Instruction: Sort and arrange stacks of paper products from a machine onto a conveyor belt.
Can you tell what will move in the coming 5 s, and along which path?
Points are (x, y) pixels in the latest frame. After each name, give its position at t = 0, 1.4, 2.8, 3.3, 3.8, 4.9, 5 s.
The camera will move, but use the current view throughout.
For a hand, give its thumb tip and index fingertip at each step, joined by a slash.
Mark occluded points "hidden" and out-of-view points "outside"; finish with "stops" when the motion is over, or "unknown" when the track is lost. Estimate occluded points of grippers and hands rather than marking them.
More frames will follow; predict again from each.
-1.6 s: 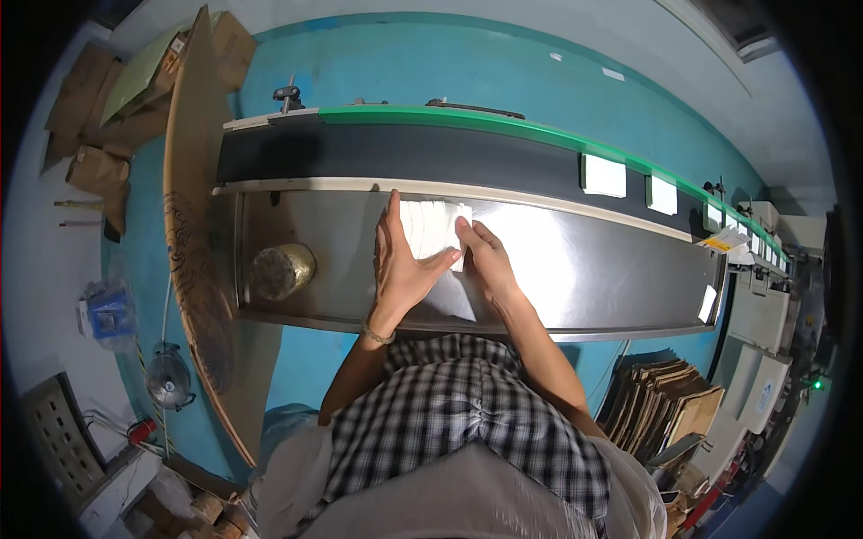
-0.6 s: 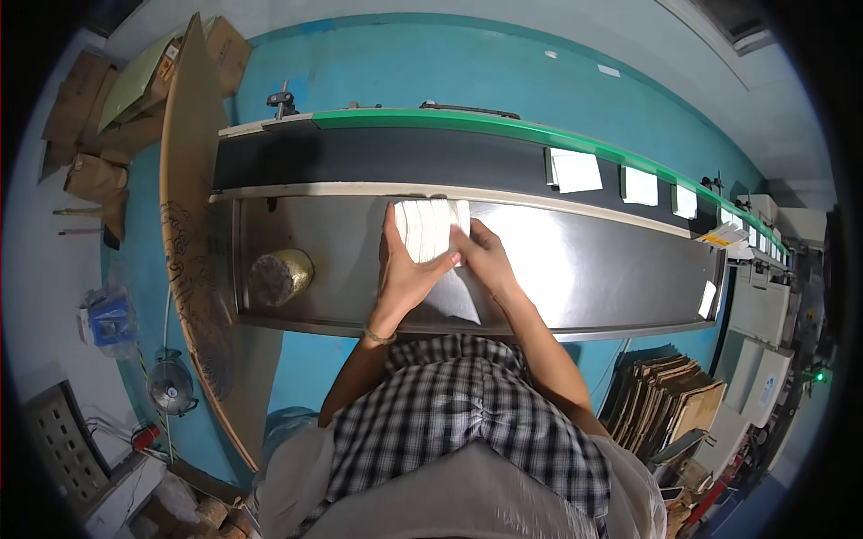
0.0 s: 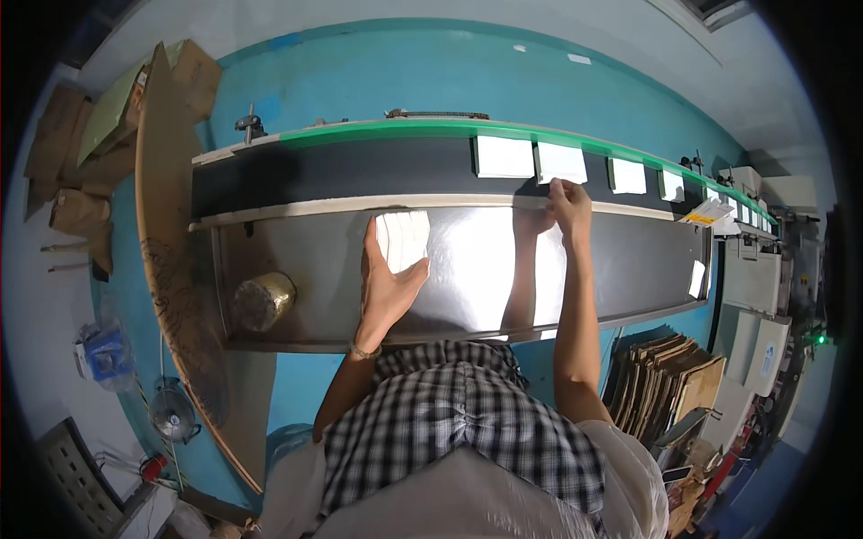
small white napkin stack: (561, 163) (662, 180) (662, 180) (662, 180) hidden hidden hidden
small white napkin stack: hidden (385, 223) (488, 155) stops
left hand: (427, 262)/(373, 220) (412, 241)/(383, 214) (397, 240)/(387, 218) (403, 242)/(387, 216) (387, 238)/(386, 223) (407, 247)/(391, 216) (412, 255)/(378, 218)
right hand: (548, 182)/(550, 190) (416, 224)/(416, 223) (400, 219)/(408, 219) (400, 220)/(411, 220) (408, 224)/(410, 227) (406, 224)/(409, 216) (406, 229)/(403, 215)

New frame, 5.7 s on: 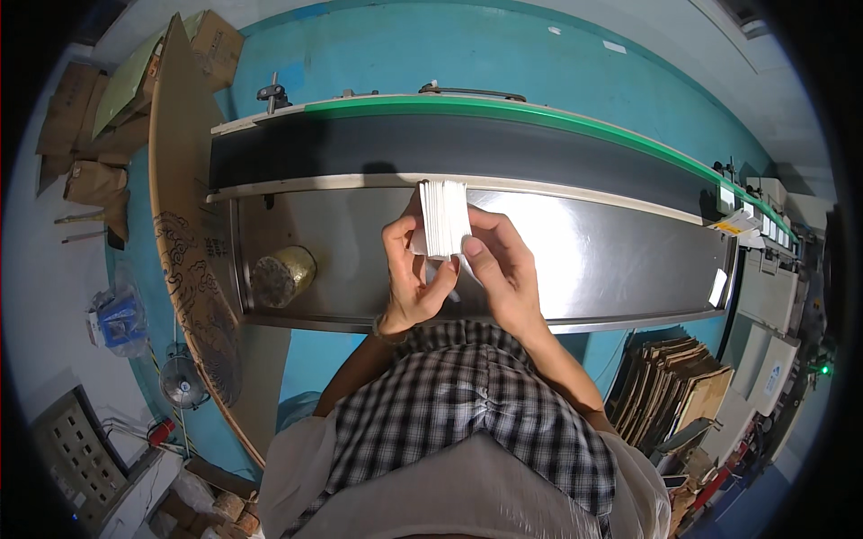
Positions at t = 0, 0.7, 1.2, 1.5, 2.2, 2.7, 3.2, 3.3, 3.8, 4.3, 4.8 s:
small white napkin stack: (456, 217) (460, 219) (465, 222) (465, 224) (472, 228) (483, 224) (558, 145) (575, 154) (590, 183) hidden hidden
small white napkin stack: (431, 220) (432, 222) (434, 223) (434, 225) (438, 227) (444, 222) (430, 140) (448, 143) (466, 143) hidden hidden
left hand: (449, 263)/(417, 218) (451, 269)/(415, 219) (447, 271)/(415, 220) (446, 271)/(416, 220) (442, 268)/(415, 221) (451, 265)/(422, 212) (433, 167)/(443, 133) (440, 165)/(446, 128) (425, 341)/(421, 326) (287, 470)/(275, 473) (253, 523)/(249, 525)
right hand: (470, 243)/(460, 213) (466, 250)/(460, 217) (467, 252)/(461, 220) (469, 253)/(463, 220) (471, 255)/(465, 222) (469, 246)/(469, 215) (576, 167)/(578, 163) (595, 170)/(600, 169) (451, 309)/(451, 299) (325, 429)/(323, 425) (208, 490)/(189, 490)

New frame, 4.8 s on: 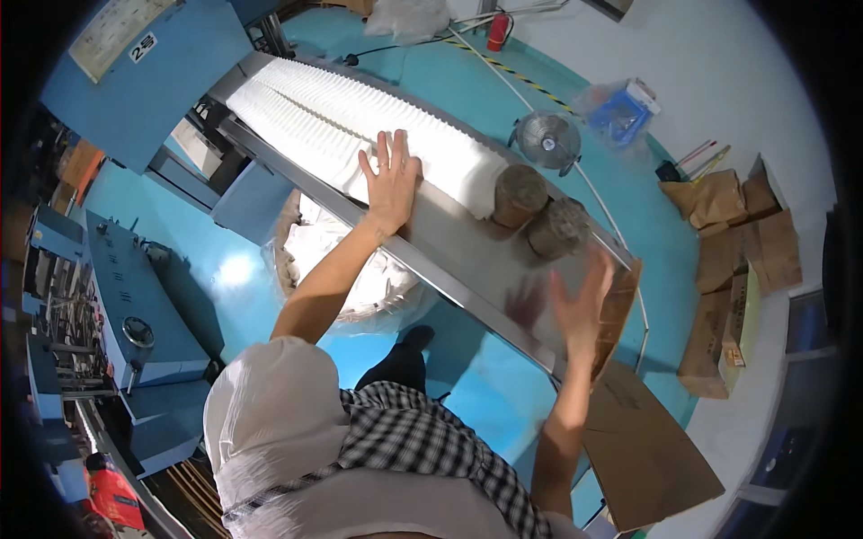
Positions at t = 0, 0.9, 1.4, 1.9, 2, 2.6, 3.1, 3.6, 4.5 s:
long row of folded white napkins: (411, 137) (411, 137) (411, 137) (425, 147) (426, 144) (430, 151) (459, 164) (473, 180) (646, 345)
pale tape-wrapped cylindrical weight: (556, 229) (439, 227) (366, 190) stops
brown cylindrical weight: (518, 195) (518, 195) (516, 200) (499, 279) stops
left hand: (405, 179)/(405, 167) (359, 190)/(358, 177) (488, 218)/(495, 177) (348, 90)/(327, 85) (334, 93)/(314, 94) (348, 101)/(321, 98) (413, 148)/(378, 120) (429, 164)/(417, 113) (496, 144)/(536, 89)
right hand: (561, 276)/(592, 249) (428, 244)/(453, 208) (507, 235)/(526, 178) (500, 195)/(498, 200) (500, 195)/(498, 200) (505, 203)/(507, 202) (534, 245)/(567, 232) (558, 239)/(597, 201) (608, 353)/(669, 353)

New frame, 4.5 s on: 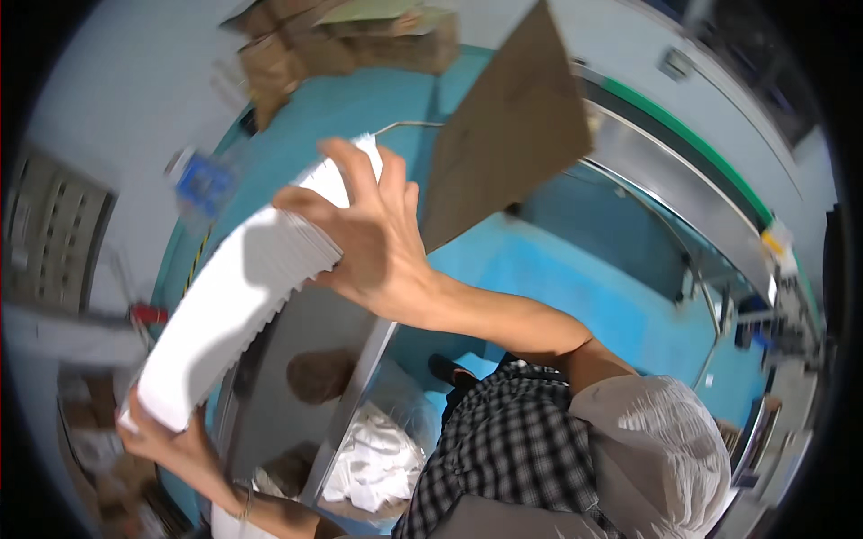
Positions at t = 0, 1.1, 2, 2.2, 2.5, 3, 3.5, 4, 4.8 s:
long row of folded white napkins: (243, 283) (666, 188) (675, 156) (658, 172) (676, 159) (684, 154) (678, 154) (677, 151) (672, 149)
gold tape-wrapped cylindrical weight: hidden (581, 123) (599, 117) stops
small white napkin stack: hidden hidden hidden hidden (743, 166) (766, 148) stops
small white napkin stack: hidden hidden hidden hidden hidden hidden (723, 176) (741, 163) (741, 163)
small white napkin stack: hidden hidden hidden hidden hidden hidden hidden (730, 158) (751, 157)
left hand: (184, 395)/(130, 377) (642, 178)/(628, 141) (613, 137)/(590, 107) (685, 171)/(682, 148) (712, 199)/(706, 191) (708, 196)/(705, 184) (705, 194)/(702, 183) (702, 190)/(701, 179) (699, 189)/(697, 175)
right hand: (327, 260)/(287, 199) (692, 217)/(703, 206) (710, 193)/(708, 208) (715, 200)/(707, 212) (714, 208)/(709, 214) (712, 201)/(706, 207) (707, 201)/(702, 206) (705, 195)/(701, 204) (699, 182)/(694, 192)

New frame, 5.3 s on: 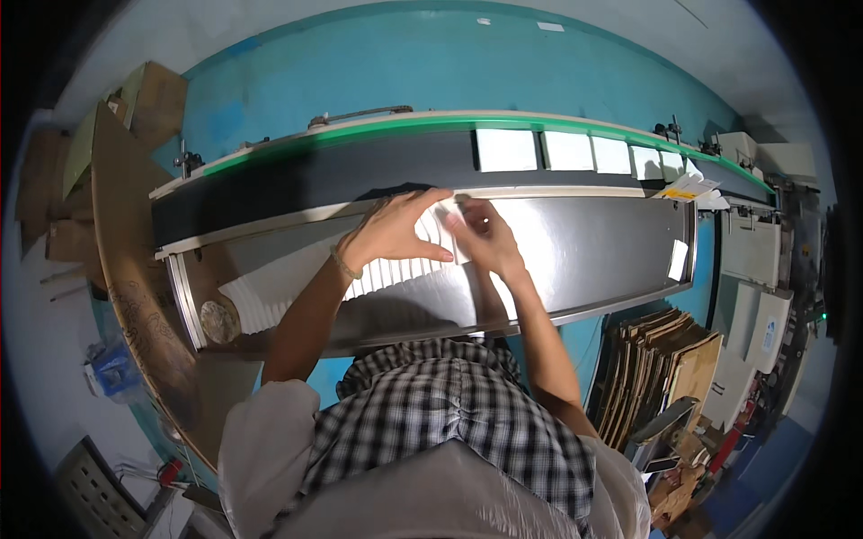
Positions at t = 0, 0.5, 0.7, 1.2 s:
small white napkin stack: (453, 229) (488, 149) stops
small white napkin stack: hidden (447, 229) (455, 233) (496, 148)
left hand: (445, 255)/(448, 199) (437, 256)/(437, 204) (433, 258)/(432, 204) (424, 263)/(423, 205)
right hand: (458, 210)/(466, 208) (447, 212)/(455, 209) (454, 226)/(454, 226) (446, 223)/(445, 228)

